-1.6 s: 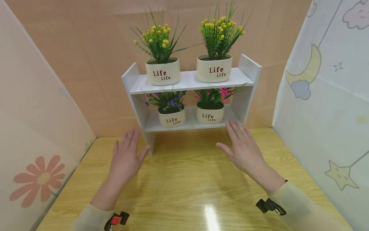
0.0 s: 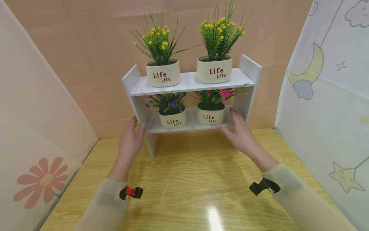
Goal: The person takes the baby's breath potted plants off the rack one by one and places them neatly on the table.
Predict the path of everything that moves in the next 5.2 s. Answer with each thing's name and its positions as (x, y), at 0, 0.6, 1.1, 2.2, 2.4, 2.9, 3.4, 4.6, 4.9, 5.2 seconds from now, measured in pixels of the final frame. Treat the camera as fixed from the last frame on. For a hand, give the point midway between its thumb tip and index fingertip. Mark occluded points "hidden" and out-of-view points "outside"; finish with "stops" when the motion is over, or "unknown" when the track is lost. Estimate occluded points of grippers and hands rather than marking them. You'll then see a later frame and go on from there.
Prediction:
pink flowers in cream pot: (211, 108) (211, 108) (211, 108) (211, 109) (211, 109) (211, 109) (211, 109) (210, 114) (210, 116) (212, 118)
right hand: (229, 116) (228, 111) (225, 106) (218, 105) (218, 105) (218, 105) (217, 107) (217, 116) (217, 119) (219, 120)

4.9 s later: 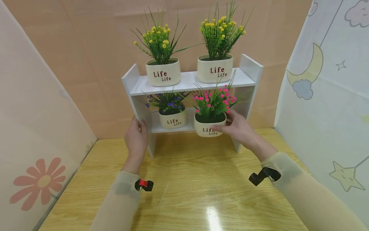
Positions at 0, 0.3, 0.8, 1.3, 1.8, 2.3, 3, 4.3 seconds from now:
pink flowers in cream pot: (211, 116) (213, 117) (217, 120) (223, 124) (229, 133) (237, 139) (244, 150) (248, 158)
right hand: (217, 118) (219, 120) (224, 125) (230, 128) (236, 136) (244, 143) (252, 153) (260, 161)

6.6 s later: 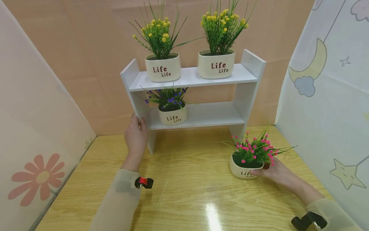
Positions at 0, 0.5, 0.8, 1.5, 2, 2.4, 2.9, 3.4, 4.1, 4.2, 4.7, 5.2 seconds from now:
right hand: (257, 161) (257, 160) (256, 161) (258, 162) (268, 171) (268, 149) (270, 135) (267, 110) (242, 67) (240, 62) (234, 51) (230, 48)

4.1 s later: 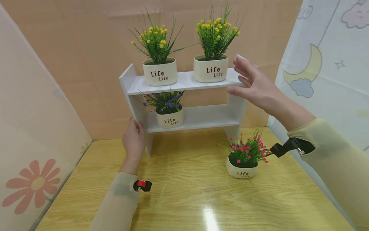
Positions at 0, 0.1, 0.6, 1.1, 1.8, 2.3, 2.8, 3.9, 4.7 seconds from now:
yellow flowers in cream pot: (213, 53) (213, 53) (213, 53) (213, 53) (213, 54) (212, 54) (212, 54) (214, 52) (219, 61)
right hand: (235, 71) (233, 66) (227, 56) (224, 53) (220, 53) (218, 55) (218, 56) (219, 56) (221, 68)

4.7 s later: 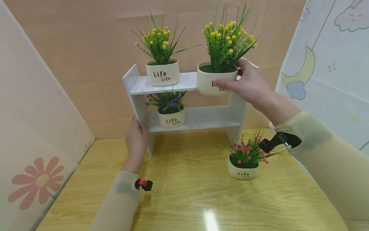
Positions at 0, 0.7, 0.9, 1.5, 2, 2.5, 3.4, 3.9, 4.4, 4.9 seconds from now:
yellow flowers in cream pot: (221, 62) (223, 75) (222, 82) (210, 109) (203, 125) (198, 137) (198, 158) (202, 162) (204, 161) (206, 161)
right hand: (222, 69) (226, 84) (223, 92) (211, 115) (206, 132) (200, 145) (205, 168) (210, 182) (210, 180) (212, 176)

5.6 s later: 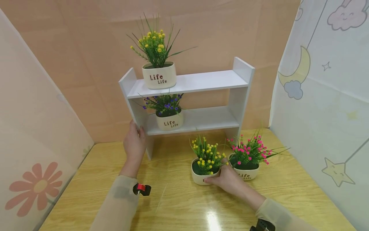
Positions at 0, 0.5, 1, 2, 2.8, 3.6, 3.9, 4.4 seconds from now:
right hand: (214, 180) (212, 184) (216, 172) (224, 157) (253, 93) (249, 66) (248, 64) (248, 68)

